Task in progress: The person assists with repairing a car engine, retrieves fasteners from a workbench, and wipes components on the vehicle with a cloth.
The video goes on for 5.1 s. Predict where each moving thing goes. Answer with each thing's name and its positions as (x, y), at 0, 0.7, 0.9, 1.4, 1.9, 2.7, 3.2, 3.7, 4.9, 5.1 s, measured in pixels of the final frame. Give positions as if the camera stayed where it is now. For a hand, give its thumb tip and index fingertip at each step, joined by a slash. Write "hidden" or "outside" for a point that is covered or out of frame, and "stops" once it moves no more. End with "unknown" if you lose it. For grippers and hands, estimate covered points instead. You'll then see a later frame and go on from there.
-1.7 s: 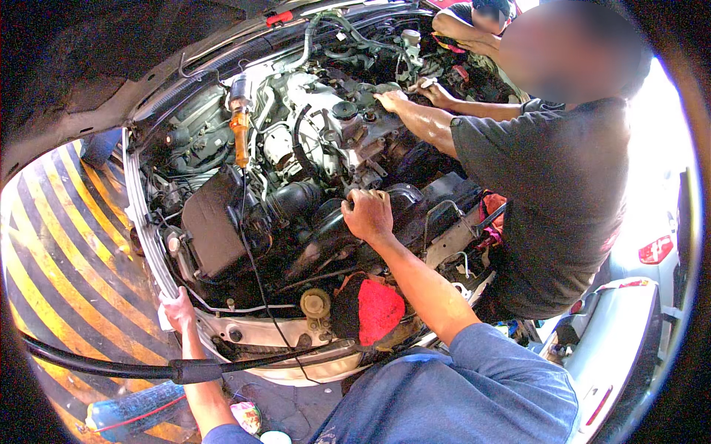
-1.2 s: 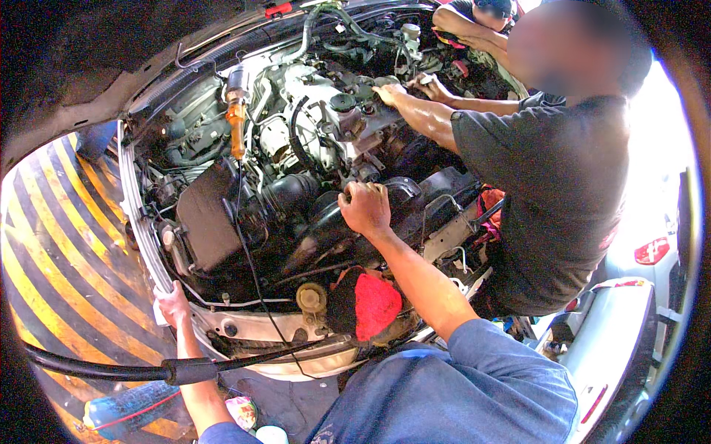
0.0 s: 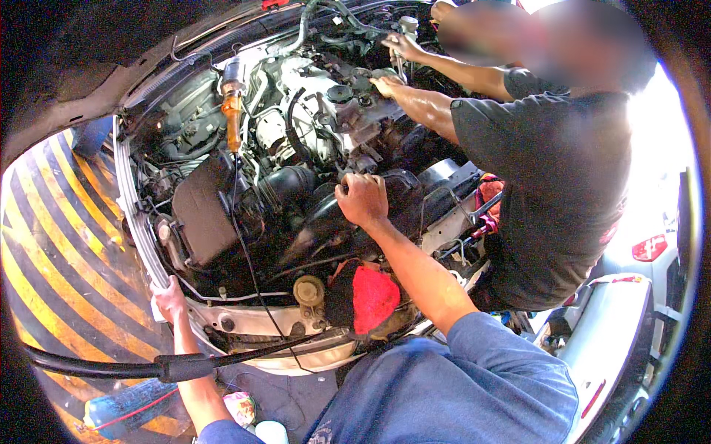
left hand: (172, 274)/(156, 281) (171, 275)/(155, 281) (172, 275)/(157, 282) (174, 269)/(161, 279) (380, 427)/(384, 424) unknown
right hand: (340, 186)/(349, 185) (339, 187)/(347, 185) (339, 187)/(347, 185) (344, 179)/(348, 165) (321, 169)/(320, 159) (355, 146)/(353, 139) (338, 142)/(349, 134) (377, 341)/(379, 334) outside outside

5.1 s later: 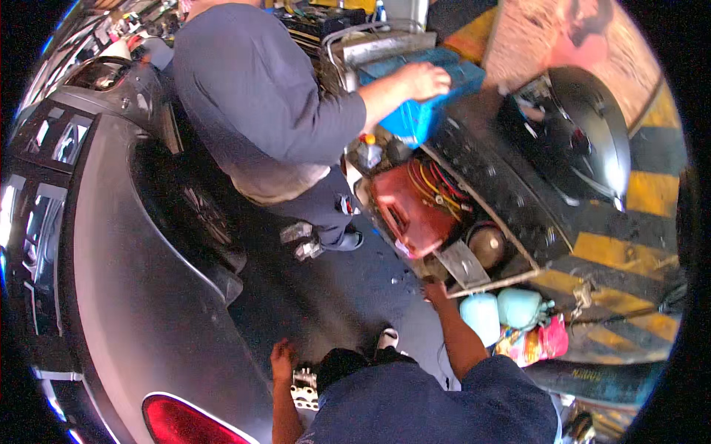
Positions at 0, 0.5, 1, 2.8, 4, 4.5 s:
black toolbox drawer with sockets: hidden hidden (291, 35) (288, 42) (294, 41) (281, 46)
left hand: (288, 348)/(288, 342) (278, 297)/(280, 298) (279, 158)/(285, 156) (280, 36)/(290, 28) (282, 51)/(293, 52) (255, 67)/(270, 63)
right hand: (420, 283)/(418, 282) (403, 317)/(405, 317) (377, 257)/(377, 259) (413, 243)/(411, 246) (415, 245)/(412, 250) (416, 238)/(413, 243)

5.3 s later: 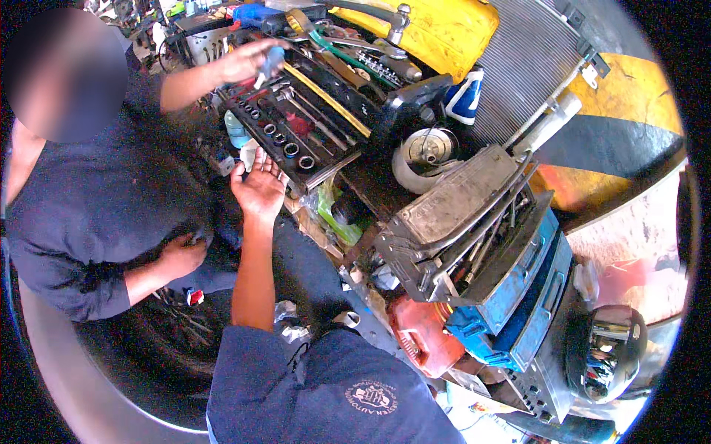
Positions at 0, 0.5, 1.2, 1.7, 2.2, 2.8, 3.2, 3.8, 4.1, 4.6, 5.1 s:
black toolbox drawer with sockets: (292, 127) (284, 122) (317, 100) (321, 104) (321, 104) hidden hidden hidden hidden hidden hidden
left hand: (239, 162)/(261, 147) (248, 159)/(270, 146) (297, 127)/(320, 116) (314, 254)/(315, 257) (480, 356)/(492, 353) (538, 376)/(557, 345) (405, 387)/(400, 386) outside outside outside unknown
right hand: (431, 370)/(427, 370) (433, 362)/(430, 362) (416, 389)/(413, 387) (379, 421)/(378, 419) (354, 442)/(353, 440) outside outside outside outside outside unknown

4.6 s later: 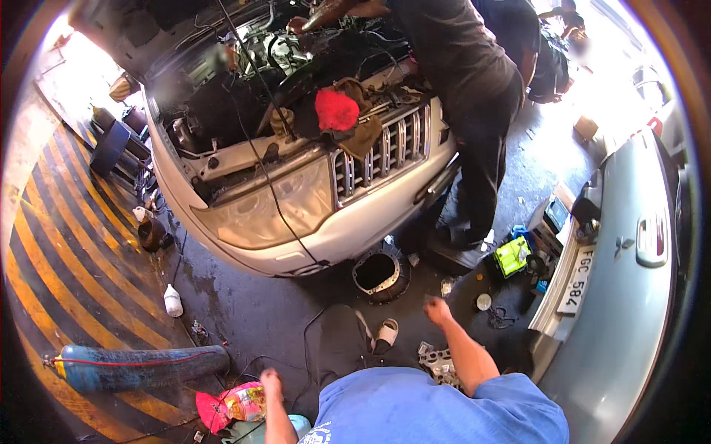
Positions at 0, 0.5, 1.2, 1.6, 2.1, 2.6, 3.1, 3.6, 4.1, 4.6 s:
left hand: (274, 370)/(278, 372) (175, 160)/(164, 154) (195, 160)/(180, 149) (183, 167)/(164, 156) (173, 168)/(154, 168) (176, 164)/(155, 163) (176, 171)/(153, 169) (176, 168)/(156, 167) stops
right hand: (425, 305)/(428, 310) (317, 110)/(320, 102) (308, 106)/(308, 102) (307, 108)/(308, 103) (303, 115)/(304, 111) stops

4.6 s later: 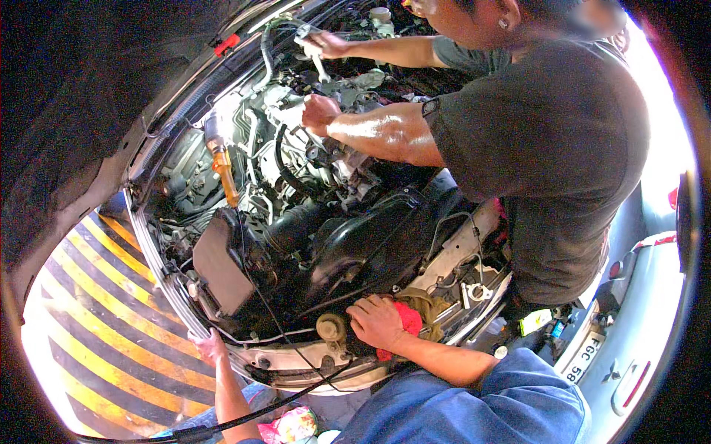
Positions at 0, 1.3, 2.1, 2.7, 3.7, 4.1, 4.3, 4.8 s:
right hand: (354, 320)/(353, 310) (353, 321)/(352, 310) (354, 321)/(352, 310) (354, 321)/(352, 310) (317, 97)/(315, 104) (319, 93)/(316, 98) (315, 97)/(313, 103) (315, 99)/(314, 105)

